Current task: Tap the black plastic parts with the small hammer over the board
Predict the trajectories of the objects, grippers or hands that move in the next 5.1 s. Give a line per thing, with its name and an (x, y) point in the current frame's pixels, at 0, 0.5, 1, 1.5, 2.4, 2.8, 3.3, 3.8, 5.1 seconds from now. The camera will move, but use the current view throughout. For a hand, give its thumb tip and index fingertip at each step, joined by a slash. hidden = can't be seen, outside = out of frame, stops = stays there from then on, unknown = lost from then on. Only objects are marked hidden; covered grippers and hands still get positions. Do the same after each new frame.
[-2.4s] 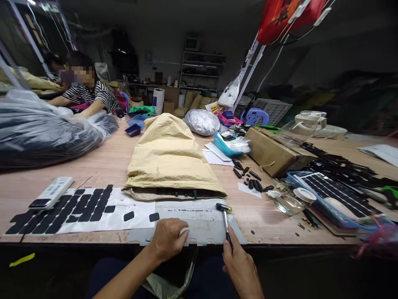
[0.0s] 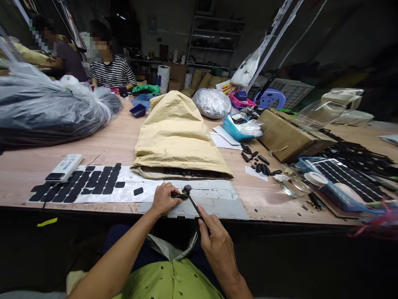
small hammer: (195, 205) (211, 205) (216, 204) (221, 202) (221, 198) (199, 201) (199, 203) (227, 201) (228, 198)
left hand: (180, 199)/(180, 196) (179, 200)/(179, 196) (181, 201)/(180, 197) (181, 203)/(180, 196) (182, 202)/(179, 196) (180, 200)/(180, 195) (181, 200)/(180, 194) (184, 207)/(181, 205) (165, 157)/(166, 151)
right hand: (203, 221)/(197, 205) (216, 218)/(213, 204) unknown

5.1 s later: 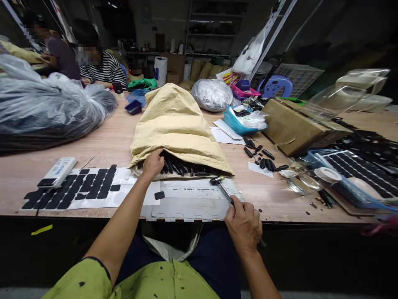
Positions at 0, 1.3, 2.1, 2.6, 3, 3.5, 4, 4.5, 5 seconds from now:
small hammer: (229, 198) (199, 208) (195, 209) (244, 198) (241, 189) stops
left hand: (162, 157)/(163, 150) (180, 198)/(181, 192) (180, 197)/(181, 193) (180, 196)/(180, 193) (181, 196)/(181, 194) (182, 198)/(182, 196) (182, 194)/(181, 193) (171, 231)/(171, 226) (180, 182)/(176, 187)
right hand: (235, 205)/(233, 197) (202, 218)/(199, 206) (201, 221)/(196, 205) (244, 202)/(243, 192) (240, 189)/(241, 184) stops

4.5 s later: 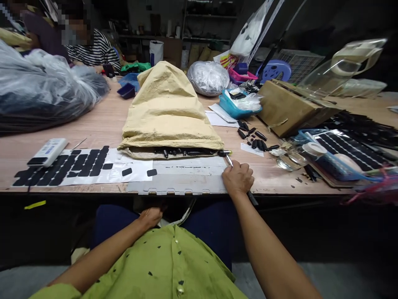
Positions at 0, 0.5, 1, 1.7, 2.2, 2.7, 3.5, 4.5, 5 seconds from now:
small hammer: (232, 165) (231, 165) (232, 165) (231, 167) (206, 183) (180, 183) (211, 173) (214, 175) (214, 175)
black plastic part: hidden (166, 155) (172, 170) (174, 172) (175, 174) (173, 175) (177, 172) (178, 178) (175, 175)
left hand: (164, 208)/(165, 205) (172, 160)/(168, 165) (168, 173)/(166, 171) (172, 175)/(171, 170) (173, 175)/(173, 173) (172, 177)/(174, 174) (171, 172)/(173, 173) (175, 184)/(173, 173) (172, 178)/(171, 174)
right hand: (230, 167)/(233, 164) (230, 167)/(232, 163) (230, 168)/(232, 163) (231, 168)/(231, 163) (209, 188)/(206, 181) (185, 191)/(178, 177) (214, 178)/(210, 168) (217, 177)/(214, 169) (217, 177)/(214, 169)

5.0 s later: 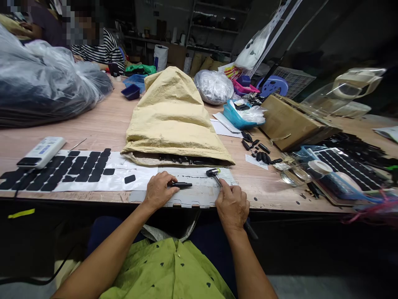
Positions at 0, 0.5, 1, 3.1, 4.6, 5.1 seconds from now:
small hammer: (221, 186) (221, 186) (196, 192) (222, 184) stops
left hand: (177, 188)/(177, 183) (178, 187)/(177, 183) (178, 189)/(178, 185) (160, 221)/(164, 213) (160, 161)/(157, 160) (179, 186)/(181, 181)
right hand: (224, 188)/(222, 180) (224, 189)/(221, 180) (199, 200)/(193, 185) (225, 186)/(223, 179) stops

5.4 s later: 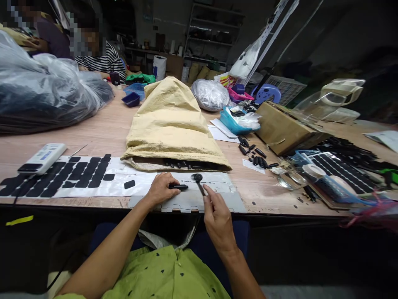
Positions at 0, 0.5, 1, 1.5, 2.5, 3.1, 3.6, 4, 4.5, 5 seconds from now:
small hammer: (203, 192) (189, 197) (208, 193) (222, 189) (223, 189) (223, 189) (216, 186) (187, 198) (199, 198) (228, 187)
left hand: (179, 191)/(181, 186) (179, 189)/(181, 189) (179, 190)/(180, 186) (178, 179)/(178, 189) (168, 161)/(166, 165) (173, 191)/(174, 187) (178, 190)/(177, 187) (178, 191)/(179, 188) (178, 191)/(178, 187) (175, 179)/(173, 190)
right hand: (207, 197)/(203, 185) (195, 204)/(188, 190) (211, 198)/(208, 186) (224, 190)/(223, 183) (225, 190)/(224, 183) (223, 190)/(223, 183) (218, 189)/(214, 184) (195, 204)/(187, 191) (203, 202)/(197, 190) (230, 187)/(229, 182)

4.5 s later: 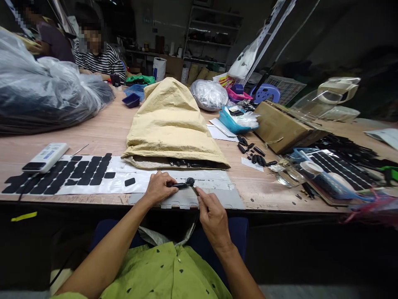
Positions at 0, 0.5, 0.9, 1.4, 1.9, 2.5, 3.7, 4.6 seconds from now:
small hammer: (197, 194) (226, 185) (227, 186) (226, 185) (227, 185) (227, 185) (192, 195) (229, 182)
black plastic part: (179, 185) (180, 179) (182, 218) hidden hidden hidden hidden hidden
black plastic part: hidden hidden hidden hidden (176, 173) (178, 184) (177, 187) (179, 202)
left hand: (177, 188)/(177, 185) (174, 177)/(172, 188) (178, 221)/(177, 216) (180, 164)/(176, 167) (174, 178)/(173, 176) (174, 190)/(174, 186) (176, 190)/(178, 187) (176, 206)/(178, 201)
right hand: (201, 198)/(196, 187) (228, 185)/(227, 180) (228, 185)/(228, 180) (227, 185)/(227, 180) (228, 185)/(228, 180) (227, 185)/(228, 181) (197, 200)/(191, 188) (230, 182)/(229, 176)

